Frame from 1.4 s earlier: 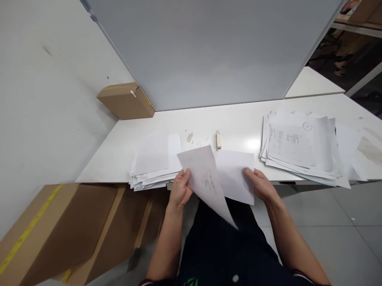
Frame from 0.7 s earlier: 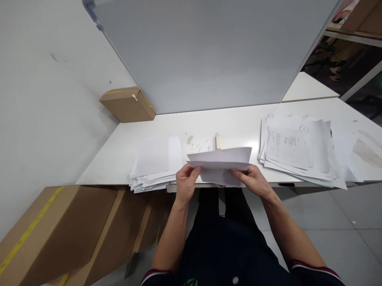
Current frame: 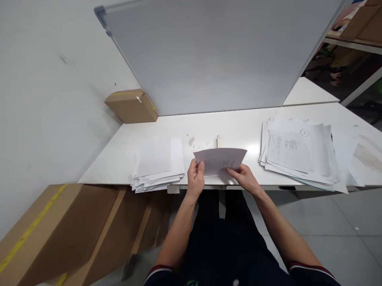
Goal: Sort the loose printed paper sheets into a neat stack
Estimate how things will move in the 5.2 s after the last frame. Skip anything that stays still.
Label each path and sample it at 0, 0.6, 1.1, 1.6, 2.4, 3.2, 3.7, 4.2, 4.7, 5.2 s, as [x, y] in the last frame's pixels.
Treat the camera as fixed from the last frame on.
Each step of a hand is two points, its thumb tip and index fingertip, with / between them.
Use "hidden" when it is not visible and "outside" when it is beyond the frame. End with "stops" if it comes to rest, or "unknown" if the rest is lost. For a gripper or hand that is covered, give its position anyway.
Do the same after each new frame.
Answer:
white sheet with small text block: [220, 160] [225, 169] [230, 179] [235, 176] [236, 171] [288, 151] stops
printed form sheets: hidden hidden hidden hidden hidden [156, 156] [161, 158] [202, 181] [217, 193] [242, 185]
left hand: [203, 162]/[205, 162] [213, 177]/[210, 167] [207, 164]/[206, 164] [212, 158]/[214, 149] [210, 160]/[219, 150] [172, 173]/[165, 165] [159, 166]/[160, 166] [182, 181]/[179, 183] [198, 188]/[206, 190] [179, 181]/[181, 179]
right hand: [227, 169]/[223, 164] [253, 169]/[249, 175] [244, 177]/[242, 179] [246, 176]/[242, 174] [245, 172]/[243, 171] [316, 151]/[328, 145] [254, 170]/[255, 163] [231, 169]/[213, 175] [231, 189]/[231, 196] [257, 186]/[254, 188]

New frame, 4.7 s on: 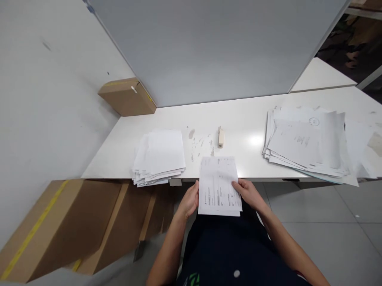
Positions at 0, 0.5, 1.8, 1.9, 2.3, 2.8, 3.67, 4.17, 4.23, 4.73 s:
printed form sheets: [219, 186] [245, 178] [221, 152] [218, 152] [220, 152] [224, 160] [240, 171] [237, 166] [237, 167] [262, 156]
left hand: [199, 181]/[208, 183] [179, 176]/[181, 172] [201, 158]/[202, 156] [202, 155]/[203, 153] [203, 157]/[204, 153] [205, 160]/[204, 155] [214, 153]/[214, 143] [213, 151]/[219, 141] [213, 152]/[219, 142] [212, 159]/[215, 148]
right hand: [233, 182]/[232, 189] [261, 179]/[257, 181] [237, 157]/[234, 152] [235, 157]/[233, 154] [235, 157]/[233, 152] [237, 162]/[235, 161] [249, 171]/[247, 171] [246, 166]/[244, 167] [245, 166]/[244, 167] [273, 159]/[273, 159]

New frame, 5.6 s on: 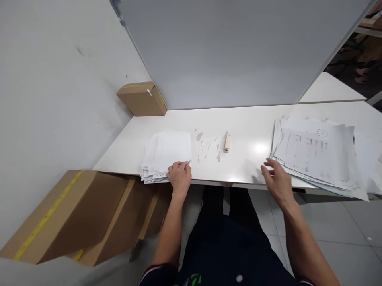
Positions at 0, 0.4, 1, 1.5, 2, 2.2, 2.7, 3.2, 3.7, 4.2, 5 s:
blank white sheet: [174, 151] [200, 159] [224, 185] [253, 170] hidden hidden hidden hidden hidden hidden hidden
sheet with faint printed table: hidden hidden hidden [206, 176] [225, 179] [224, 172] [226, 158] [225, 161] [228, 166] [244, 180] [242, 171]
left hand: [188, 166]/[187, 163] [207, 177]/[208, 176] [194, 180]/[203, 182] [187, 172]/[189, 165] [209, 174]/[208, 169] [209, 171]/[199, 160] [210, 161]/[211, 156] [207, 160]/[204, 153] [217, 169]/[218, 167] [215, 157]/[215, 153] [219, 155]/[226, 146]
right hand: [263, 167]/[265, 159] [227, 169]/[222, 173] [235, 182]/[233, 184] [265, 172]/[261, 172] [241, 174]/[235, 177] [238, 176]/[234, 175] [239, 163]/[235, 157] [246, 162]/[240, 160] [257, 169]/[250, 171] [252, 175]/[247, 175] [251, 170]/[249, 171]

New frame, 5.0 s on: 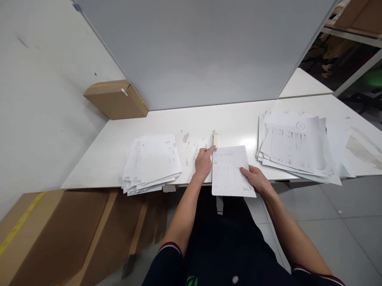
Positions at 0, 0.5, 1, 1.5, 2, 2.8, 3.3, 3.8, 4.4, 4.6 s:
sheet with faint printed table: [232, 171] [255, 161] [289, 149] stops
white sheet with small edge markings: [159, 156] [159, 156] [159, 157] [202, 168] [214, 181] [213, 179] [214, 179] hidden hidden hidden
sheet with rectangular border: hidden hidden hidden [155, 158] [155, 158] [156, 156] [183, 166] [216, 179] [215, 156] [213, 159]
left hand: [208, 156]/[214, 146] [207, 165]/[212, 155] [180, 172]/[178, 167] [210, 191]/[213, 187] [177, 173]/[172, 165] [169, 169]/[171, 169] [192, 182]/[194, 181] [200, 181]/[192, 171] [194, 160]/[194, 154] [196, 160]/[195, 153]
right hand: [240, 168]/[238, 170] [266, 161]/[265, 163] [302, 147]/[311, 141] [217, 170]/[212, 175] [225, 177]/[223, 176] [224, 177]/[222, 175] [225, 176]/[222, 177] [228, 178]/[225, 176] [231, 163]/[227, 158] [227, 161]/[224, 156]

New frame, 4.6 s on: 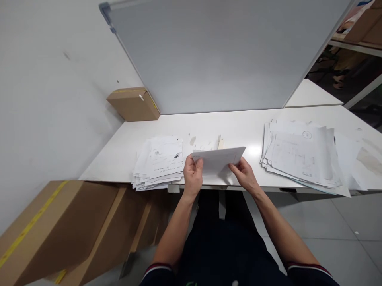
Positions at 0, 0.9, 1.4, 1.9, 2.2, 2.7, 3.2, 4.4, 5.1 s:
sheet with rectangular border: [218, 160] [223, 172] [229, 178] [235, 180] [234, 176] [241, 172] [298, 156] stops
handwritten sheet with dark mark: [165, 159] [165, 159] [165, 159] [165, 159] [165, 159] [165, 159] [166, 156] [215, 177] [221, 182]
left hand: [202, 160]/[201, 153] [210, 173]/[210, 167] [207, 162]/[206, 159] [211, 161]/[212, 153] [212, 159]/[216, 149] [213, 163]/[216, 152] [181, 172]/[178, 165] [205, 189]/[205, 185] [178, 169]/[180, 168]
right hand: [231, 164]/[229, 159] [246, 166]/[246, 171] [244, 177]/[244, 181] [247, 180]/[242, 178] [245, 178]/[240, 177] [254, 175]/[250, 175] [326, 158]/[341, 154] [226, 179]/[223, 184] [232, 184]/[229, 186]

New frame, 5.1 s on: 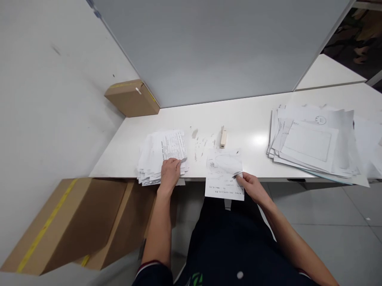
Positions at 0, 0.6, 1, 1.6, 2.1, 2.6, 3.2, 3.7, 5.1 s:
densely printed form sheet: [169, 149] [173, 152] [218, 171] [222, 176] [220, 150] [219, 149] [225, 161] [229, 167] [238, 168]
left hand: [180, 163]/[183, 162] [178, 164]/[179, 164] [228, 193]/[233, 190] [206, 173]/[208, 171] [204, 155]/[203, 148] [202, 153]/[202, 149] [210, 161]/[212, 160] [215, 161]/[218, 163] [215, 154]/[221, 144]
right hand: [237, 176]/[233, 178] [235, 177]/[230, 176] [236, 175]/[231, 179] [238, 178]/[233, 175] [234, 158]/[231, 152] [236, 156]/[231, 152] [255, 158]/[248, 161] [241, 171]/[235, 166] [245, 169]/[241, 168]

